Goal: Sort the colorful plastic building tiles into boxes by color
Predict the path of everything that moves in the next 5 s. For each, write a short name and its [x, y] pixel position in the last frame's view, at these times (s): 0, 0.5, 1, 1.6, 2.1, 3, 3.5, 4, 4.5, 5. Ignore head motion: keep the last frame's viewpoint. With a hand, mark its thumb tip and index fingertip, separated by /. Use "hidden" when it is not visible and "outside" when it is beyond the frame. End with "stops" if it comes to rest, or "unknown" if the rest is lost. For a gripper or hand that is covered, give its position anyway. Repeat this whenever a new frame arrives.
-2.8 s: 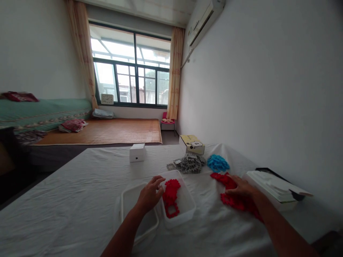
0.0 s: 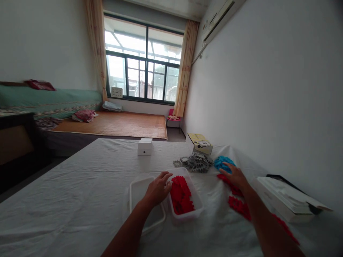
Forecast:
bunch of red tiles: [229, 181] [231, 181] [237, 182] [204, 179] [179, 192] [183, 194] [183, 194] [183, 194] hidden hidden
small bunch of red tiles: hidden hidden hidden hidden [233, 185] [225, 180] [239, 190] [211, 182] [185, 174] [180, 184]
left hand: [169, 185]/[174, 176] [168, 183]/[174, 176] [169, 183]/[174, 177] [168, 185]/[173, 176] [168, 185]/[172, 171] [170, 184]/[174, 184] [169, 184]/[175, 183] [169, 184]/[174, 181] [169, 184]/[171, 171] [169, 184]/[174, 180]
right hand: [220, 170]/[221, 164] [236, 192]/[229, 179] [244, 192]/[234, 182] [202, 180]/[198, 167] [183, 191]/[176, 183] [225, 181]/[224, 176] [239, 194]/[238, 190] unknown

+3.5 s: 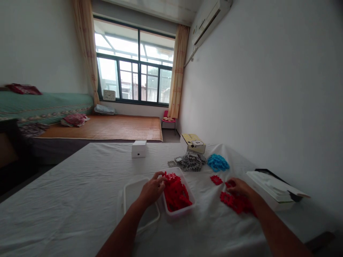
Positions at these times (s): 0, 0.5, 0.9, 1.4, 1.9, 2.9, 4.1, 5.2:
small bunch of red tiles: [229, 185] [203, 179] [178, 173] [173, 183] [173, 183] [173, 183] hidden hidden
bunch of red tiles: [237, 203] [237, 203] [237, 203] [237, 203] [234, 199] [226, 187] [177, 182] [176, 187]
left hand: [163, 183]/[168, 182] [163, 183]/[168, 180] [163, 183]/[165, 170] [163, 183]/[168, 180] [163, 182]/[168, 178] [163, 182]/[168, 179] [169, 186]/[170, 174] [169, 181]/[174, 175]

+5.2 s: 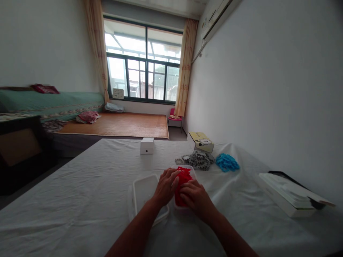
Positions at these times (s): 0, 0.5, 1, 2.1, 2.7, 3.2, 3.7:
clear plastic container: [184, 191] [184, 191] [184, 191] [184, 191] [184, 191] [189, 198] [204, 195]
clear plastic lid: [149, 201] [149, 201] [151, 208] [185, 174] [187, 186] [189, 185] [206, 181]
bunch of red tiles: [183, 182] [183, 182] [183, 182] [183, 182] [183, 182] [184, 186] [198, 183]
left hand: [178, 179]/[183, 172] [169, 171]/[174, 168] [165, 196]/[164, 195] [178, 192]/[173, 185] [168, 182]/[166, 176] [176, 180]/[177, 180] [194, 177]/[198, 175]
right hand: [184, 193]/[181, 191] [182, 180]/[178, 173] [192, 181]/[187, 173] [199, 179]/[200, 168] [200, 188]/[197, 178] [202, 185]/[195, 183] [221, 186]/[219, 175]

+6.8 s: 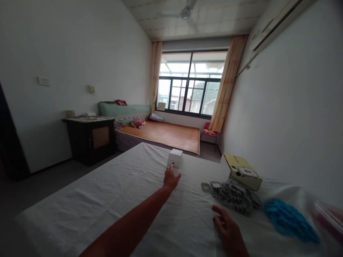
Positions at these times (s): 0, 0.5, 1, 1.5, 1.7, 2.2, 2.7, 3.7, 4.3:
white cardboard box tray: [175, 161] [175, 158] [180, 172] [186, 229] [204, 230] [228, 232] [230, 230] [230, 232] [221, 232]
white box cover with printed label: [176, 153] [176, 152] [182, 165] [196, 215] [254, 210] outside stops
bunch of blue tiles: [287, 218] [287, 218] [287, 218] [287, 218] [287, 218] [287, 218] [279, 210] [292, 209] [220, 218]
left hand: [181, 174]/[177, 166] [180, 164]/[166, 156] [176, 177]/[168, 163] [178, 248]/[185, 202] [178, 240]/[184, 198] [198, 233]/[206, 198] [198, 234]/[207, 198] [198, 234]/[207, 199] [199, 239]/[205, 201]

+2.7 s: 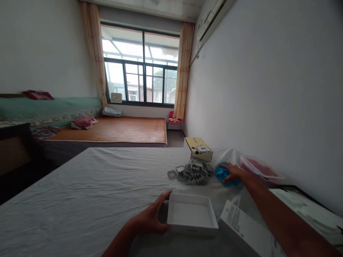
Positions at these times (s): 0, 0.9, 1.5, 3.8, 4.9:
white cardboard box tray: [191, 214] [191, 216] [185, 220] [191, 213] [188, 223]
bunch of blue tiles: [224, 172] [230, 169] [184, 203] [187, 213] [187, 213]
bunch of blue tiles: hidden hidden [224, 178] hidden [201, 208]
right hand: [225, 182]/[220, 166] [239, 176]/[233, 169] [197, 217]/[181, 204] unknown

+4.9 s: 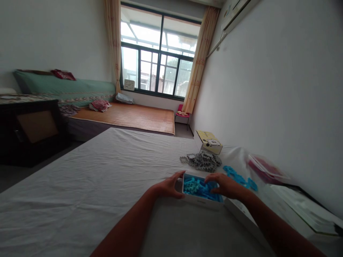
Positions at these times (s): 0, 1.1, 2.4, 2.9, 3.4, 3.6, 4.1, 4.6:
bunch of blue tiles: [211, 186] [196, 185] [206, 188] [206, 188] [206, 188] [206, 188] hidden hidden
bunch of blue tiles: [237, 177] [237, 177] [237, 177] [236, 175] [234, 173] [231, 168] [209, 184] [208, 182]
right hand: [211, 190]/[203, 182] [199, 191]/[193, 188] [213, 178]/[209, 176] unknown

